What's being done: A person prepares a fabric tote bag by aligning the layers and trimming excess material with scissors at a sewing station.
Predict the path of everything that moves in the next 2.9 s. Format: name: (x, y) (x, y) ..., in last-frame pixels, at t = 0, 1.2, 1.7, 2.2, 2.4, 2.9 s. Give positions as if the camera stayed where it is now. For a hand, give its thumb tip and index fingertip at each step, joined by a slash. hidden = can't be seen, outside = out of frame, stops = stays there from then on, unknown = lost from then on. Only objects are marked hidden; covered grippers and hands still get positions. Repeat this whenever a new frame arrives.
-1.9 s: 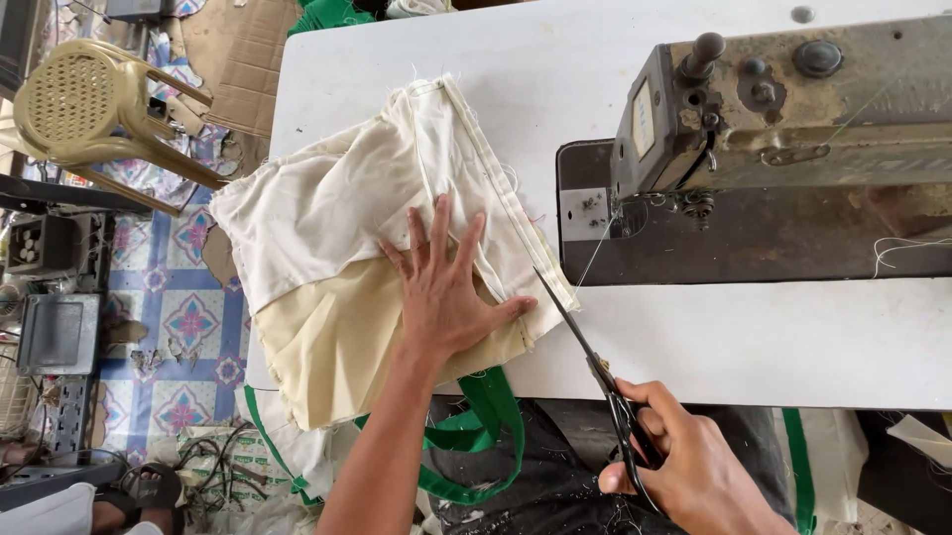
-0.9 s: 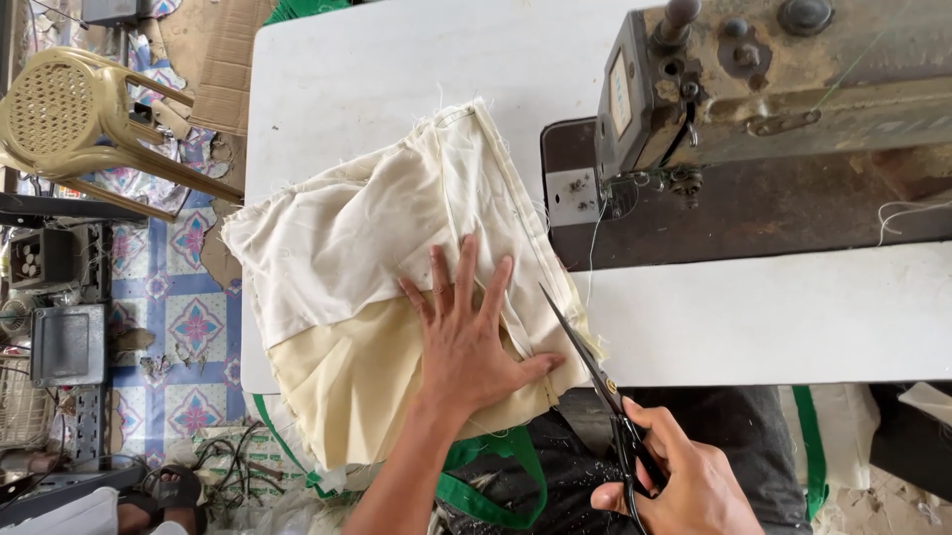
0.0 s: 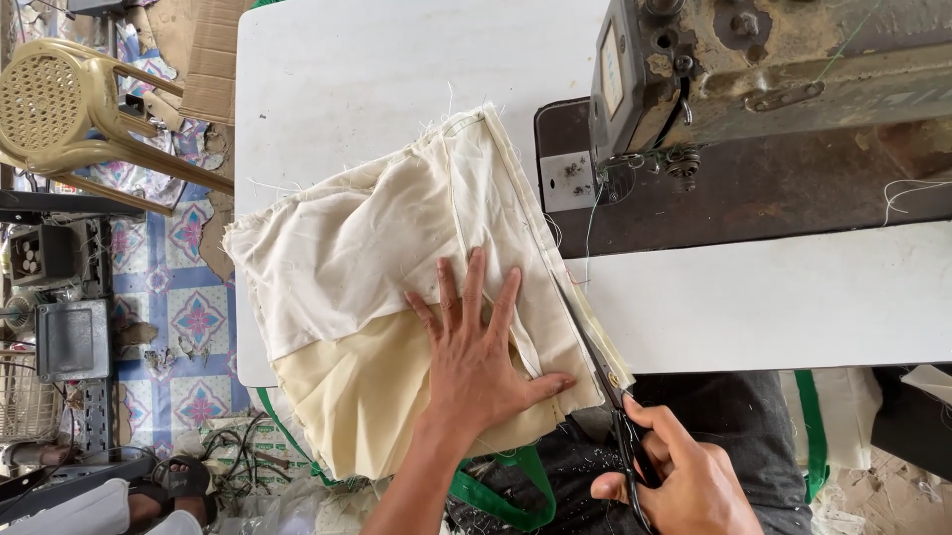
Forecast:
cream tote bag with green handles: (414, 300) (426, 351) (429, 360) (428, 368) (427, 375) (429, 384)
black tailor's scissors: (613, 394) (602, 378) (609, 389) (609, 392) (604, 377) (603, 374)
left hand: (574, 380)/(517, 265) (535, 275)/(506, 210) (543, 290)/(515, 225) (547, 309)/(517, 241) (554, 326)/(523, 255) (560, 342)/(530, 270)
right hand: (593, 485)/(624, 403) (596, 463)/(618, 394) (594, 468)/(622, 402) (600, 471)/(623, 409) (581, 463)/(617, 395) (569, 458)/(615, 388)

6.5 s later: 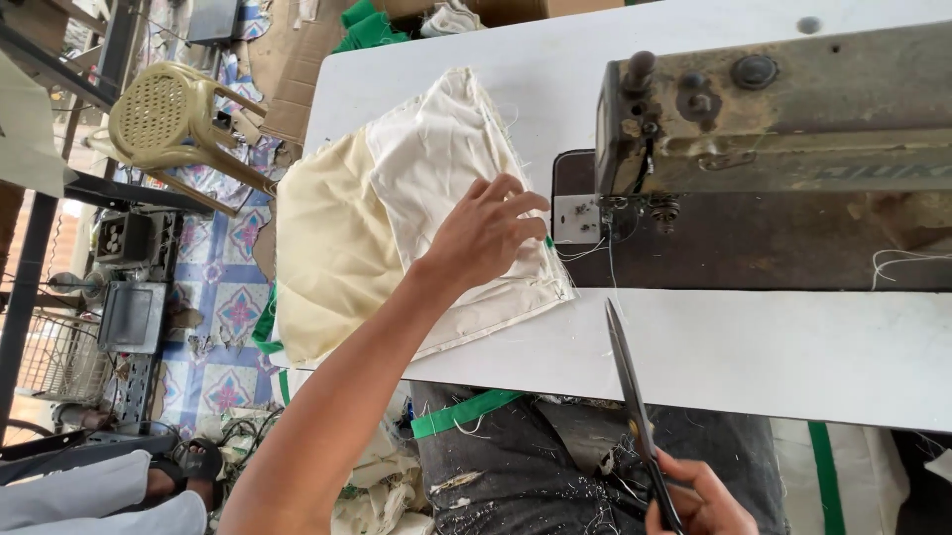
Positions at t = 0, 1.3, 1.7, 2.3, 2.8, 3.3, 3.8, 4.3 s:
cream tote bag with green handles: (414, 230) (408, 258) (408, 269) (409, 269) (409, 268) (410, 269) (417, 298) (424, 310)
black tailor's scissors: (640, 424) (580, 409) (635, 506) (632, 501) (587, 437) (594, 448) (587, 426) (601, 448)
left hand: (535, 250)/(538, 241) (520, 306)/(508, 297) (514, 352)/(515, 262) (512, 339)/(506, 249) (512, 338)/(507, 247) (512, 341)/(507, 248) (525, 373)/(517, 272) (533, 388)/(523, 286)
right hand: (641, 512)/(640, 462) (585, 456)/(586, 418) outside outside/(643, 531) (559, 514)/(599, 453) (565, 530)/(603, 471) (546, 503)/(599, 442) (562, 529)/(609, 473)

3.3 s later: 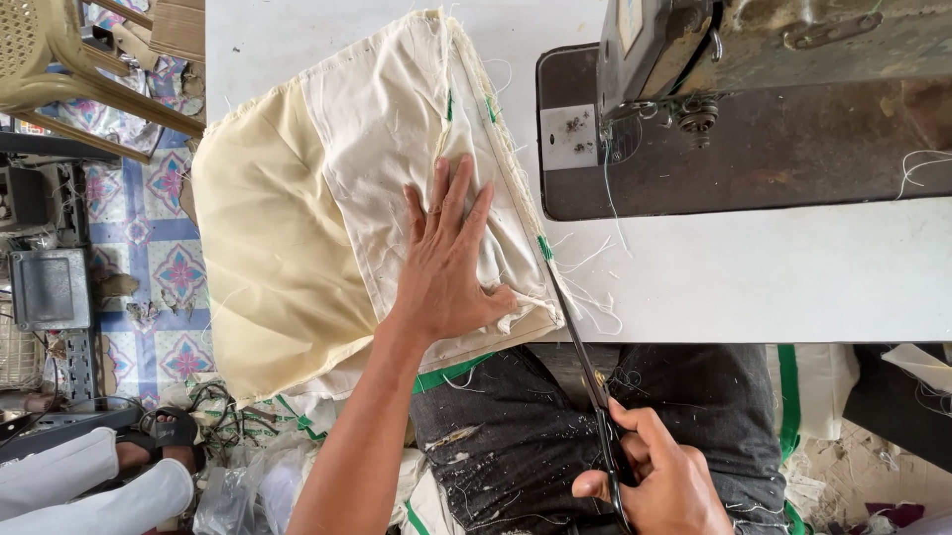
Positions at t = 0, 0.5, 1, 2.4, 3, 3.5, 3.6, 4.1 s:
cream tote bag with green handles: (372, 215) (386, 252) (397, 265) (423, 290) (425, 292) (422, 302) (421, 301) (431, 321)
black tailor's scissors: (597, 389) (590, 370) (603, 389) (598, 378) (599, 371) (591, 354) (591, 353) (587, 343)
left hand: (501, 288)/(490, 180) (521, 323)/(507, 210) (531, 339)/(516, 226) (564, 364)/(554, 275) (514, 250)/(493, 238) (512, 263)/(492, 254) (517, 260)/(494, 252) (530, 291)/(509, 279)
right hand: (574, 476)/(607, 411) (555, 456)/(603, 385) (570, 475)/(613, 412) (574, 462)/(608, 391) (568, 466)/(612, 390) (553, 436)/(600, 370) (555, 436)/(596, 376) (543, 427)/(595, 360)

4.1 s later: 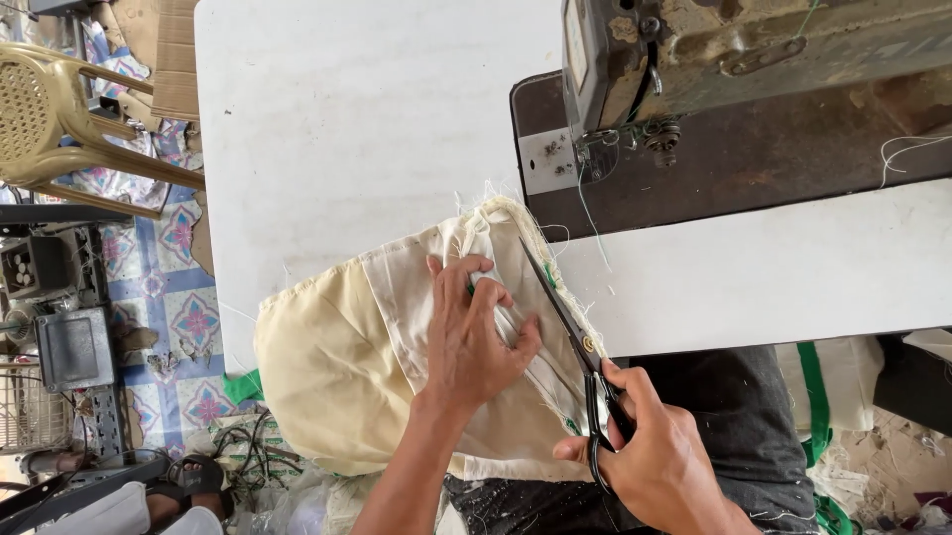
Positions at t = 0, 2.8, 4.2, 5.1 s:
cream tote bag with green handles: (431, 354) (357, 241) (337, 273) (356, 286)
black tailor's scissors: (591, 360) (619, 373) (632, 376) (622, 374)
left hand: (526, 315)/(504, 305) (501, 232)/(493, 240) (492, 286)/(464, 278) (515, 311)/(489, 301)
right hand: (554, 450)/(600, 376) (627, 459)/(623, 405) (626, 456)/(648, 400) (602, 466)/(632, 385)

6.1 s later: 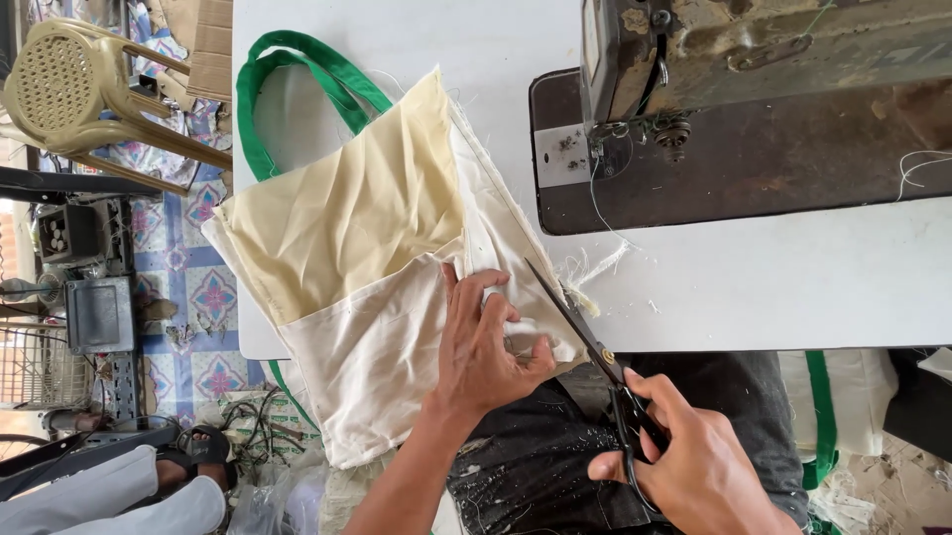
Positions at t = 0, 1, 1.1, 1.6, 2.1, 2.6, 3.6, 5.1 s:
cream tote bag with green handles: (387, 276) (404, 284) (404, 286) (409, 293) (419, 305) (414, 304) (426, 341) (430, 374)
black tailor's scissors: (610, 369) (602, 360) (599, 354) (593, 349) (595, 355) (591, 349) (597, 367) (592, 337)
left hand: (536, 336)/(510, 321) (551, 364)/(528, 349) (553, 367)/(531, 353) (559, 384)/(537, 367) (510, 255)/(472, 224) (526, 251)/(518, 178) (545, 297)/(512, 211) (553, 341)/(525, 234)
right hand: (587, 455)/(626, 373) (572, 438)/(613, 370) (572, 438)/(609, 372) (563, 431)/(603, 367) (572, 438)/(608, 373) (588, 432)/(602, 366) (584, 456)/(610, 382) (607, 423)/(606, 357)

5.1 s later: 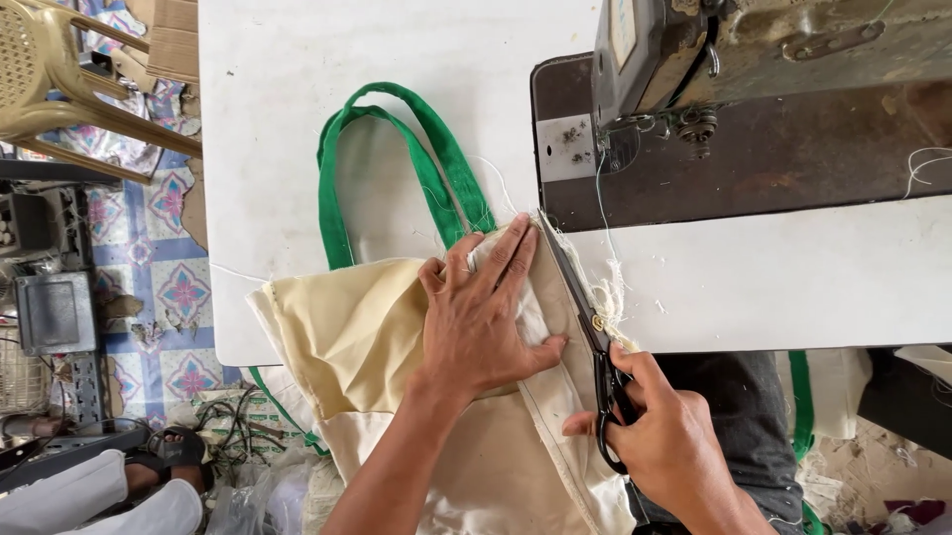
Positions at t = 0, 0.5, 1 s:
cream tote bag with green handles: (439, 383) (429, 379) (368, 251)
black tailor's scissors: (598, 336) (622, 349) (774, 421)
left hand: (562, 342)/(534, 230) (538, 323)/(514, 221) (574, 210)/(520, 80)
right hand: (615, 424)/(613, 357) (641, 416)/(633, 371) (780, 532)/(773, 469)

